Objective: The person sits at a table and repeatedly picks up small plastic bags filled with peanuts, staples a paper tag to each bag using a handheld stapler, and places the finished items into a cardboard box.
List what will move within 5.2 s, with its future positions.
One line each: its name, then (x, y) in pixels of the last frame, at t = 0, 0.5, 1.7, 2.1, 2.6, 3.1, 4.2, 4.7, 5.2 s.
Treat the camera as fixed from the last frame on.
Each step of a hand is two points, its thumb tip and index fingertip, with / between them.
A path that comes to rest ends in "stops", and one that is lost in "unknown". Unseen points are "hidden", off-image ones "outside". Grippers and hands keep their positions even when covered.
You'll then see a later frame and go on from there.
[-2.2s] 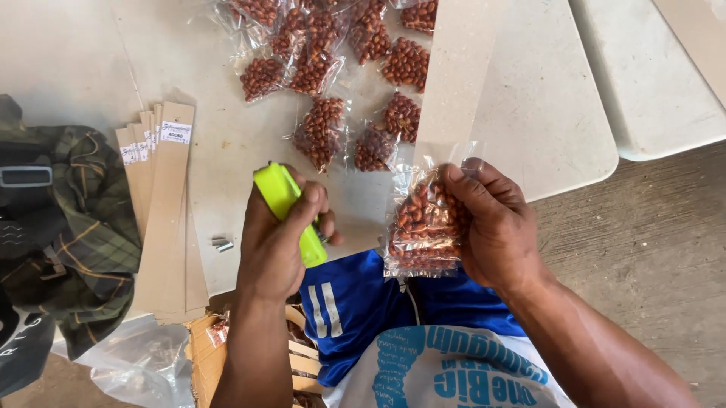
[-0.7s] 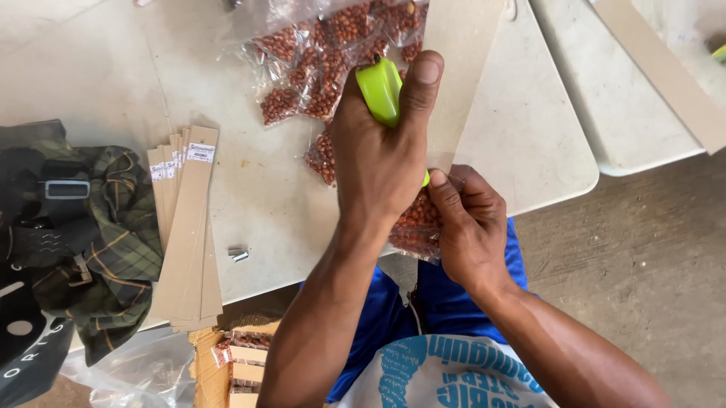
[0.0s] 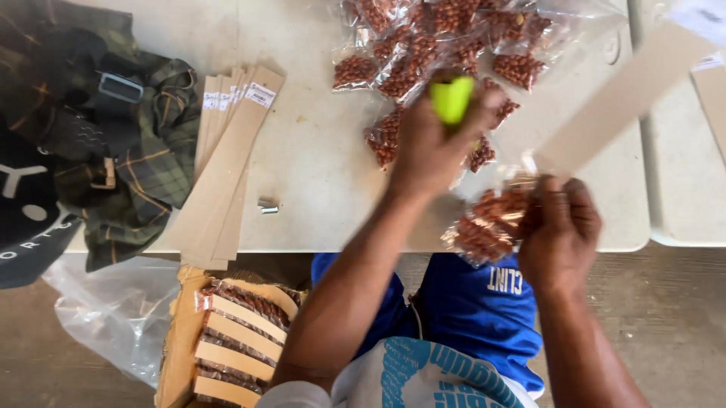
lime green stapler: (451, 99) (434, 67) (440, 240) (405, 228) (434, 198) (421, 193) (365, 195) (373, 180) (459, 140)
labeled cardboard strip with peanut bags attached: (561, 153) (580, 143) (496, 220) (486, 205) (476, 168) (471, 170) (490, 173) stops
small bag of peanuts: hidden hidden (473, 271) (462, 246) (456, 233) (448, 241) (468, 235) stops
left hand: (494, 99)/(487, 96) (446, 88)/(429, 47) (446, 284)/(452, 245) (429, 244)/(442, 231) (454, 211)/(446, 183) (459, 197)/(436, 187) (383, 161)/(386, 157) (391, 157)/(388, 147) (510, 110)/(470, 144)
right hand: (549, 179)/(553, 217) (555, 175)/(559, 196) (502, 234)/(481, 231) (493, 223)/(468, 213) (483, 218)/(479, 223) (468, 208)/(473, 229) (491, 208)/(492, 227) (491, 208)/(490, 225) (492, 213)/(478, 229)

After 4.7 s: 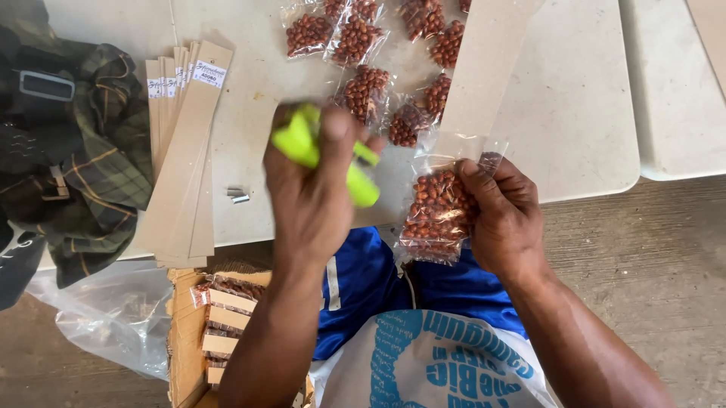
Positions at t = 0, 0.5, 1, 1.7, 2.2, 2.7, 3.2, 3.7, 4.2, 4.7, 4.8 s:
lime green stapler: (326, 155) (409, 97) (386, 85) (386, 80) (405, 15) outside (408, 95) (390, 166) (325, 127) (368, 154) (386, 163)
labeled cardboard strip with peanut bags attached: (463, 130) (466, 134) (450, 127) (421, 123) (499, 89) (542, 93) (543, 73) (442, 110) (397, 119) (419, 120) (428, 121)
small bag of peanuts: (440, 198) (439, 202) (425, 202) (407, 188) (467, 147) (514, 134) (508, 140) (456, 182) (400, 227) hidden hidden
small bag of peanuts: hidden hidden hidden hidden hidden hidden (459, 83) (422, 203) (375, 163) (415, 193) (426, 193)
left hand: (336, 127)/(340, 116) (458, 50)/(427, 100) (409, 39)/(427, 79) (418, 38)/(416, 82) outside outside (429, 96)/(443, 67) (422, 192)/(410, 160) (355, 137)/(337, 99) (406, 153)/(391, 145) (417, 163)/(406, 145)
right hand: (468, 167)/(468, 186) (468, 173)/(456, 192) (446, 166)/(437, 152) (422, 163)/(411, 172) (497, 118)/(489, 121) (544, 101)/(543, 106) (549, 102)/(559, 126) (448, 177)/(434, 189) (420, 173)/(441, 194) (442, 175)/(427, 181) (448, 176)/(435, 178)

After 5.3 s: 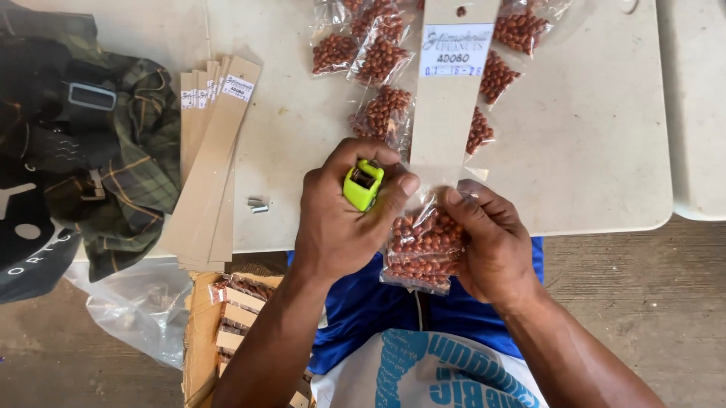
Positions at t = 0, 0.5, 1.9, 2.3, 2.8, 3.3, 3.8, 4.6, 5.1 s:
lime green stapler: (363, 185) (351, 200) (420, 129) (402, 119) (392, 46) (472, 23) (499, 165) (387, 171) (398, 182)
labeled cardboard strip with peanut bags attached: (438, 153) (420, 157) (485, 157) (482, 148) (569, 121) (615, 116) (538, 132) (468, 161) (478, 158)
small bag of peanuts: (427, 230) (420, 233) (460, 231) (453, 225) (540, 157) (569, 168) hidden hidden hidden
small bag of peanuts: hidden hidden hidden hidden outside outside (539, 195) (443, 223) (455, 227)
left hand: (408, 183)/(396, 169) (386, 192)/(375, 174) (476, 94)/(435, 150) (445, 81)/(438, 133) (421, 50)/(424, 35) (469, 36)/(480, 7) (507, 186)/(526, 148) (438, 178)/(431, 164) (458, 173)/(439, 163)
right hand: (447, 190)/(450, 217) (435, 193)/(447, 209) (480, 195)/(474, 210) (474, 194)/(472, 180) (573, 136)/(598, 156) (611, 146)/(628, 149) (530, 198)/(541, 189) (469, 188)/(465, 186) (480, 183)/(479, 203)

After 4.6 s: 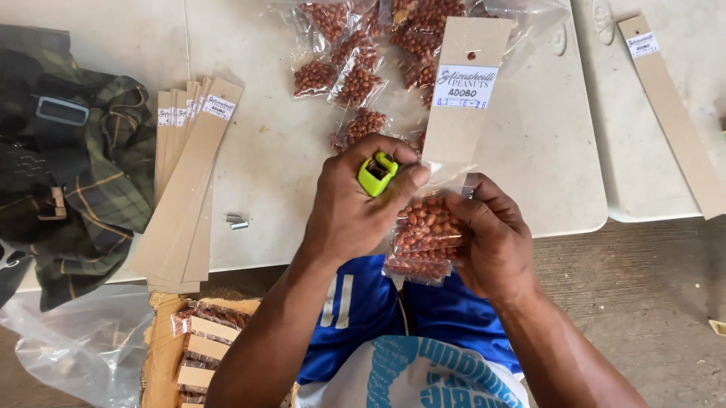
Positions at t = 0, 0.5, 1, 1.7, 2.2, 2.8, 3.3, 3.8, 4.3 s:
lime green stapler: (377, 173) (387, 183) (360, 170) (331, 204) (386, 136) (420, 161) (408, 165) (414, 138) (405, 129)
labeled cardboard strip with peanut bags attached: (447, 164) (456, 161) (455, 160) (466, 162) (468, 165) (477, 167) (466, 168) (463, 174) (458, 169)
small bag of peanuts: (428, 220) (439, 223) (440, 221) (455, 224) (456, 227) (460, 230) (458, 229) (449, 232) (443, 233)
left hand: (423, 178)/(416, 167) (440, 174)/(423, 166) (413, 169)/(402, 162) (342, 170)/(349, 178) (421, 111)/(406, 129) (459, 168)/(437, 149) (447, 173)/(426, 161) (460, 107)/(422, 148) (447, 94)/(425, 145)
right hand: (448, 189)/(444, 188) (457, 185)/(457, 202) (466, 185)/(468, 203) (480, 192)/(483, 215) (480, 197)/(478, 199) (485, 191)/(486, 201) (469, 191)/(479, 206) (461, 193)/(465, 207) (455, 196)/(449, 179)

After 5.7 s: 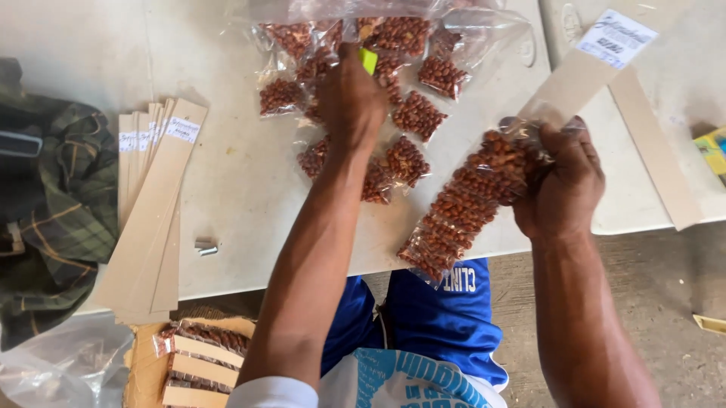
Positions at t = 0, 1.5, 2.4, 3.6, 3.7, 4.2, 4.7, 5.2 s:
lime green stapler: (366, 60) (333, 113) (213, 266) (313, 228) (316, 228) (319, 232) (259, 252) (291, 207)
labeled cardboard strip with peanut bags attached: (516, 147) (478, 170) (384, 204) (374, 215) (376, 216) (378, 214) (392, 212) (390, 220)
small bag of peanuts: (501, 156) (468, 199) (381, 255) hidden hidden hidden hidden hidden
small bag of peanuts: hidden hidden (283, 274) (372, 257) (374, 258) (380, 258) (394, 255) (386, 262)
left hand: (362, 78)/(358, 56) (359, 123)/(351, 104) (277, 248)/(252, 255) (353, 224)/(334, 221) (350, 220)/(334, 221) (358, 223)/(338, 226) (238, 215)/(263, 218) (285, 173)/(317, 166)
right hand: (544, 132)/(556, 148) (487, 142)/(506, 172) (390, 220)/(390, 219) (385, 215)/(393, 234) (383, 213)/(394, 232) (386, 213)/(399, 230) (401, 216)/(416, 232) (401, 231)/(401, 236)

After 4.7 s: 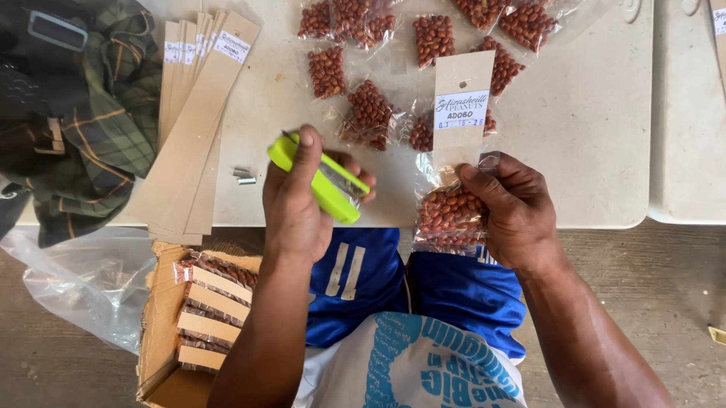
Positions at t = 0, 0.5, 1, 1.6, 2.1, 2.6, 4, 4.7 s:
lime green stapler: (318, 178) (372, 126) (325, 135) (387, 120) (424, 127) (433, 115) (261, 240) (443, 221)
labeled cardboard strip with peanut bags attached: (456, 161) (456, 168) (453, 168) (446, 175) (475, 191) (545, 240) (433, 157) (487, 237)
small bag of peanuts: (450, 207) (442, 212) (434, 208) (427, 221) (444, 224) (529, 263) (420, 204) hidden
small bag of peanuts: (422, 131) (422, 131) (422, 131) hidden hidden hidden (338, 262) (492, 272)
left hand: (305, 133)/(324, 144) (387, 76)/(401, 87) (338, 106)/(333, 89) (415, 84)/(414, 140) (463, 85)/(451, 121) (440, 138)/(418, 113) (344, 241)/(336, 221) (484, 219)/(469, 214)
right hand: (465, 167)/(479, 186) (467, 181)/(465, 187) (462, 177)/(454, 182) (446, 186)/(440, 181) (475, 202)/(473, 218) (571, 247)/(577, 256) (439, 165)/(452, 173) (564, 244)/(482, 251)

